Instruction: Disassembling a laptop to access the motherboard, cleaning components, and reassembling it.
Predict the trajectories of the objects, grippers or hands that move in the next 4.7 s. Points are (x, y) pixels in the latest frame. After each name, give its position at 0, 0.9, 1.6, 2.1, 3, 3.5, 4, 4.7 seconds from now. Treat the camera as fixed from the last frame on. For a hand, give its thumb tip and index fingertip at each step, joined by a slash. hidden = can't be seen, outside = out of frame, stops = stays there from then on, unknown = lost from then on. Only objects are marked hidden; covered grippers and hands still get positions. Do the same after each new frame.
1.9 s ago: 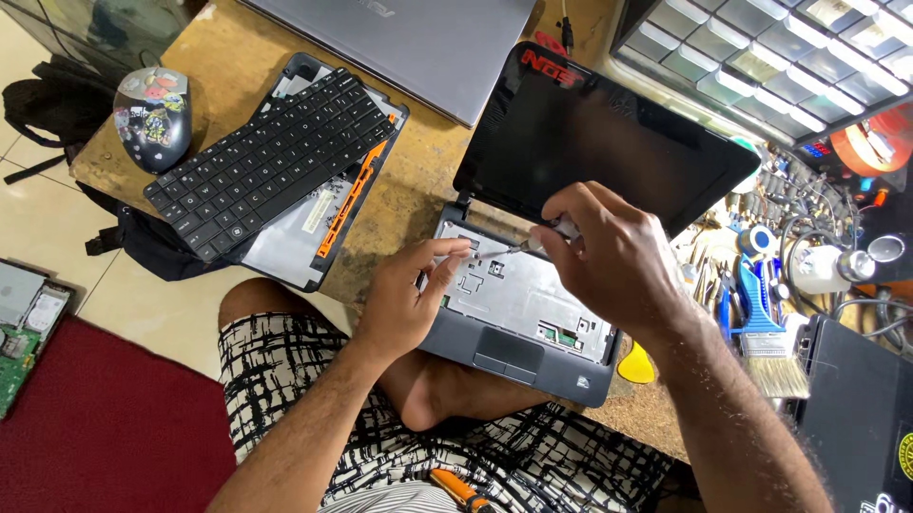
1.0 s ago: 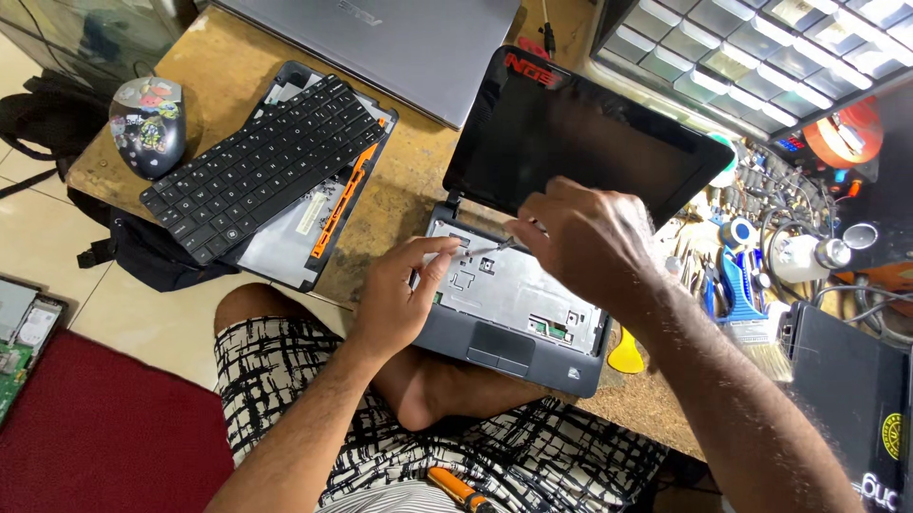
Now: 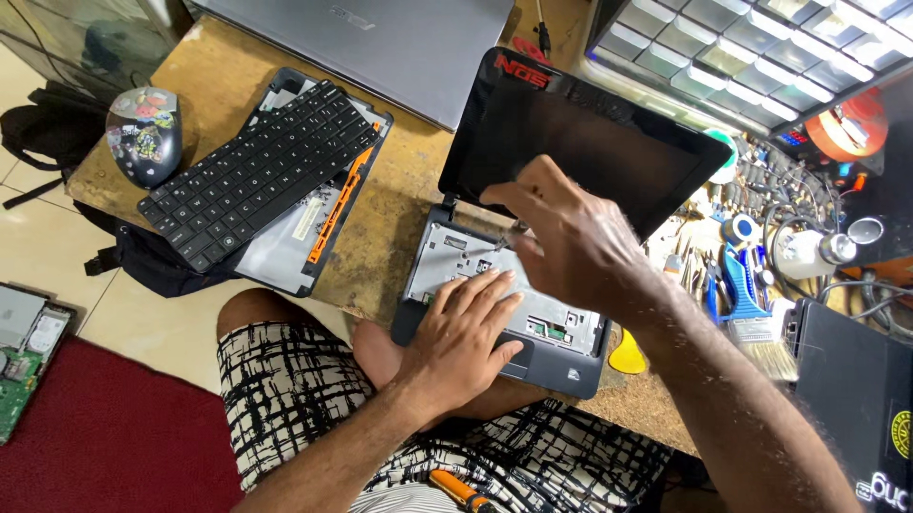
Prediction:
black and silver precision screwdriver: (519, 231) (516, 236) (512, 237) (512, 241) (510, 234) (472, 194) (454, 201) (452, 206)
left hand: (525, 344)/(521, 298) (324, 219)/(316, 222) (317, 204)/(309, 216) (440, 264)/(436, 265) (432, 262)/(430, 246) (428, 271)/(431, 207) (425, 274)/(432, 206) (425, 276)/(428, 214)
right hand: (513, 238)/(491, 209) (520, 237)/(507, 204) (518, 237)/(496, 196) (518, 240)/(500, 197) (498, 246)/(528, 199) (459, 215)/(472, 171) (444, 220)/(440, 180) (445, 200)/(451, 197)

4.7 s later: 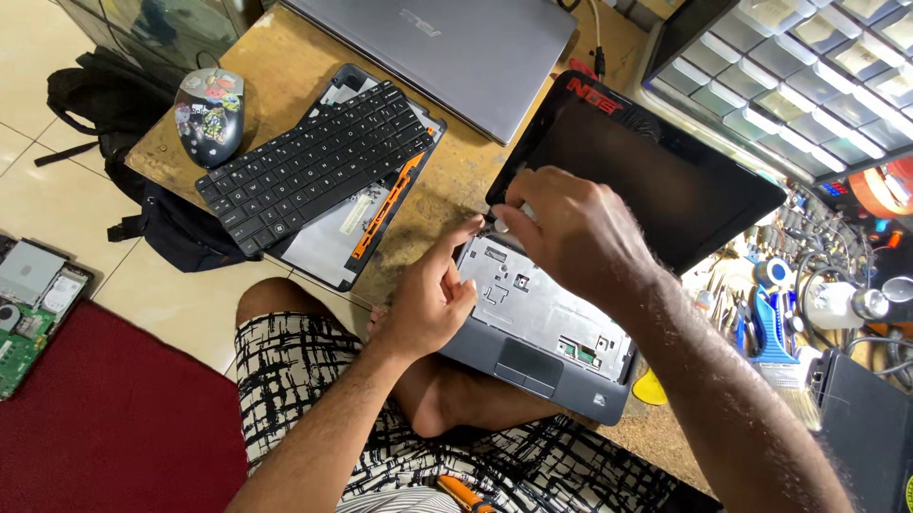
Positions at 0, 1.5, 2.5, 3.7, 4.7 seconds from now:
black and silver precision screwdriver: (511, 218) (489, 226) (500, 212) (556, 245) (536, 279)
left hand: (466, 283)/(478, 222) (392, 231)/(396, 235) (430, 254)/(431, 268) (450, 269)/(454, 275) (451, 280)/(448, 281)
right hand: (505, 212)/(511, 209) (490, 205)/(497, 203) (498, 221)/(472, 177) (543, 251)/(583, 196) (526, 284)/(561, 263)

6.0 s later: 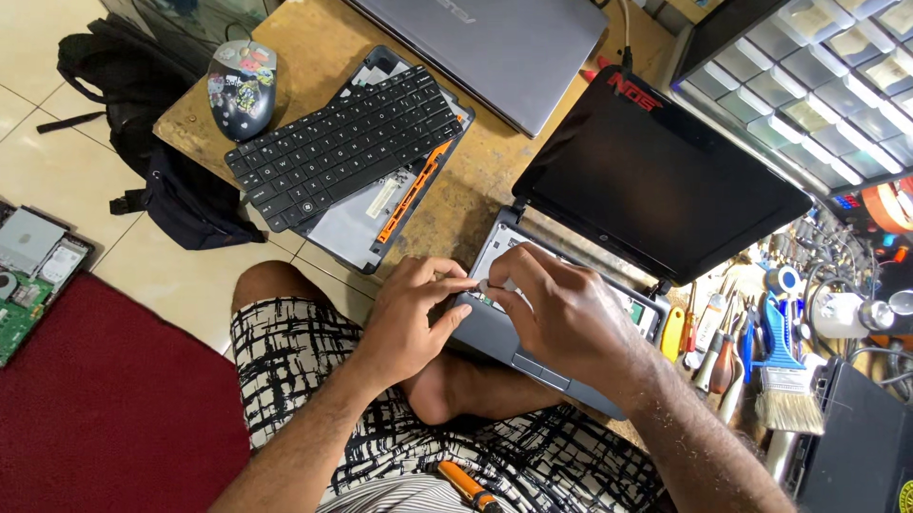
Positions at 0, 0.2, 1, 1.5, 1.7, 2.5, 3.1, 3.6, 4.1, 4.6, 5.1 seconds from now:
left hand: (469, 307)/(475, 288) (469, 305)/(476, 286) (468, 310)/(477, 282) (467, 310)/(478, 283) (469, 311)/(471, 287) (468, 309)/(471, 290) (467, 308)/(461, 288) (389, 225)/(389, 216) (386, 209)/(381, 223) (392, 202)/(380, 208) (446, 236)/(441, 245)
right hand: (491, 295)/(500, 285) (487, 296)/(497, 288) (485, 285)/(468, 248) (485, 314)/(488, 281) (528, 304)/(479, 290) (493, 286)/(508, 289) (485, 287)/(486, 276) (493, 291)/(491, 278) (502, 289)/(463, 258) (494, 289)/(482, 259) (487, 292)/(485, 262)

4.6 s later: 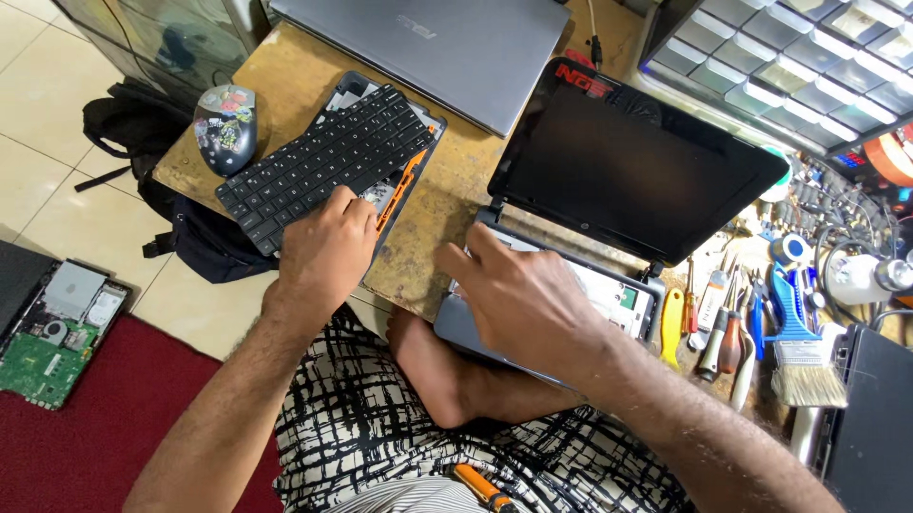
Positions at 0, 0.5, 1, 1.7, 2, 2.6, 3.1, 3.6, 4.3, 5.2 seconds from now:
black and silver precision screwdriver: hidden hidden (605, 290) (681, 351) (718, 342) (709, 277) (694, 277) (686, 279) (684, 280) (671, 285)
left hand: (372, 216)/(362, 222) (420, 241)/(419, 250) (488, 278)/(487, 272) (585, 334)/(585, 331) (612, 333)/(612, 332) (614, 316)/(649, 271) (608, 311)/(638, 273) (606, 308)/(639, 272) (627, 299)/(649, 271) (673, 308)/(666, 266)
right hand: (464, 286)/(448, 258) (456, 289)/(452, 260) (585, 292)/(595, 279) (680, 353)/(699, 346) (714, 342)/(764, 328) (688, 286)/(715, 261) (675, 283)/(690, 256) (669, 287)/(682, 270) (661, 284)/(685, 271) (691, 274)/(690, 274)

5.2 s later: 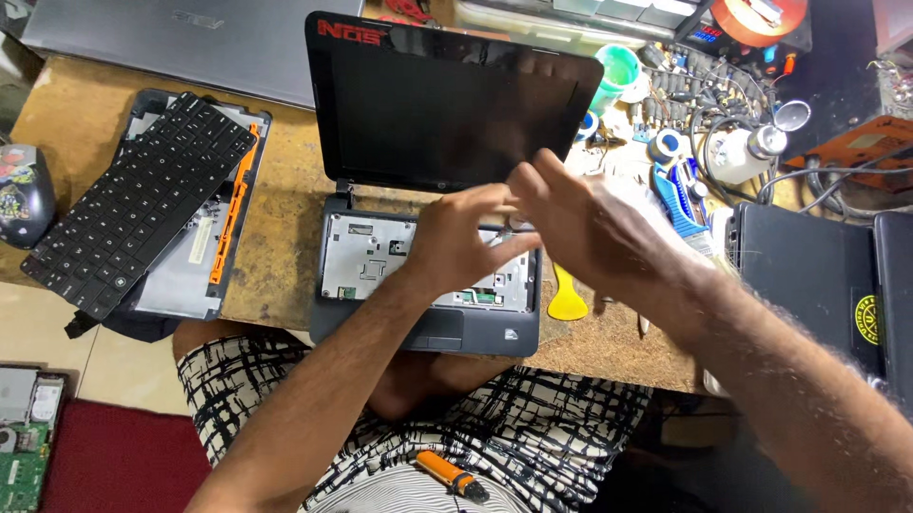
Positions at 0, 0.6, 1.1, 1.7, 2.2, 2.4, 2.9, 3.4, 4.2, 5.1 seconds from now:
black and silver precision screwdriver: (521, 222) (518, 217) (520, 220) (515, 223) (523, 218) (521, 218) (533, 234) (570, 268) (582, 267) (581, 260)
left hand: (540, 243)/(524, 202) (523, 224)/(519, 207) (526, 225)/(521, 208) (482, 251)/(476, 217) (396, 261)/(401, 246) (298, 243)/(299, 235) (212, 237)/(214, 229) (193, 232)/(195, 229) (490, 265)/(492, 264) (490, 260)/(488, 259)
right hand: (539, 205)/(532, 207) (511, 231)/(507, 201) (544, 215)/(515, 198) (513, 218)/(511, 197) (528, 217)/(508, 194) (516, 231)/(513, 193) (540, 251)/(544, 233) (561, 285)/(580, 258) (591, 271)/(633, 257) (581, 264)/(622, 249)

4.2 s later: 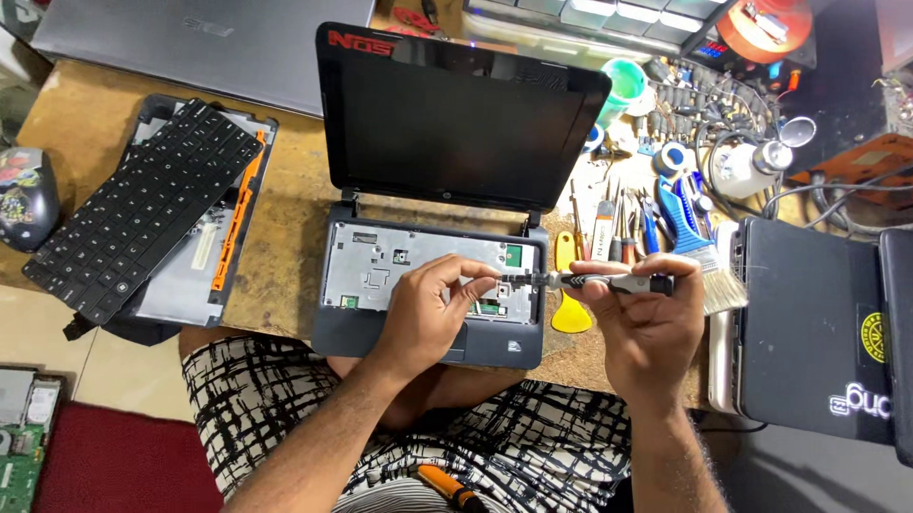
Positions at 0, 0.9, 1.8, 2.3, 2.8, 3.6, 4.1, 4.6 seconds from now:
black and silver precision screwdriver: (588, 281) (587, 274) (552, 240) (546, 243) (539, 230) (509, 253) (528, 253) (534, 250)
left hand: (495, 277)/(497, 276) (495, 273)/(493, 271) (489, 286)/(508, 248) (488, 286)/(507, 250) (526, 251)/(525, 235) (490, 260)/(486, 235) (229, 240)/(234, 235) (223, 239)/(225, 244)
right hand: (597, 285)/(640, 272) (587, 278)/(629, 264) (534, 252)/(543, 230) (530, 256)/(531, 232) (510, 245)/(524, 198) (509, 240)/(529, 240) (530, 257)/(531, 244) (540, 265)/(534, 245)

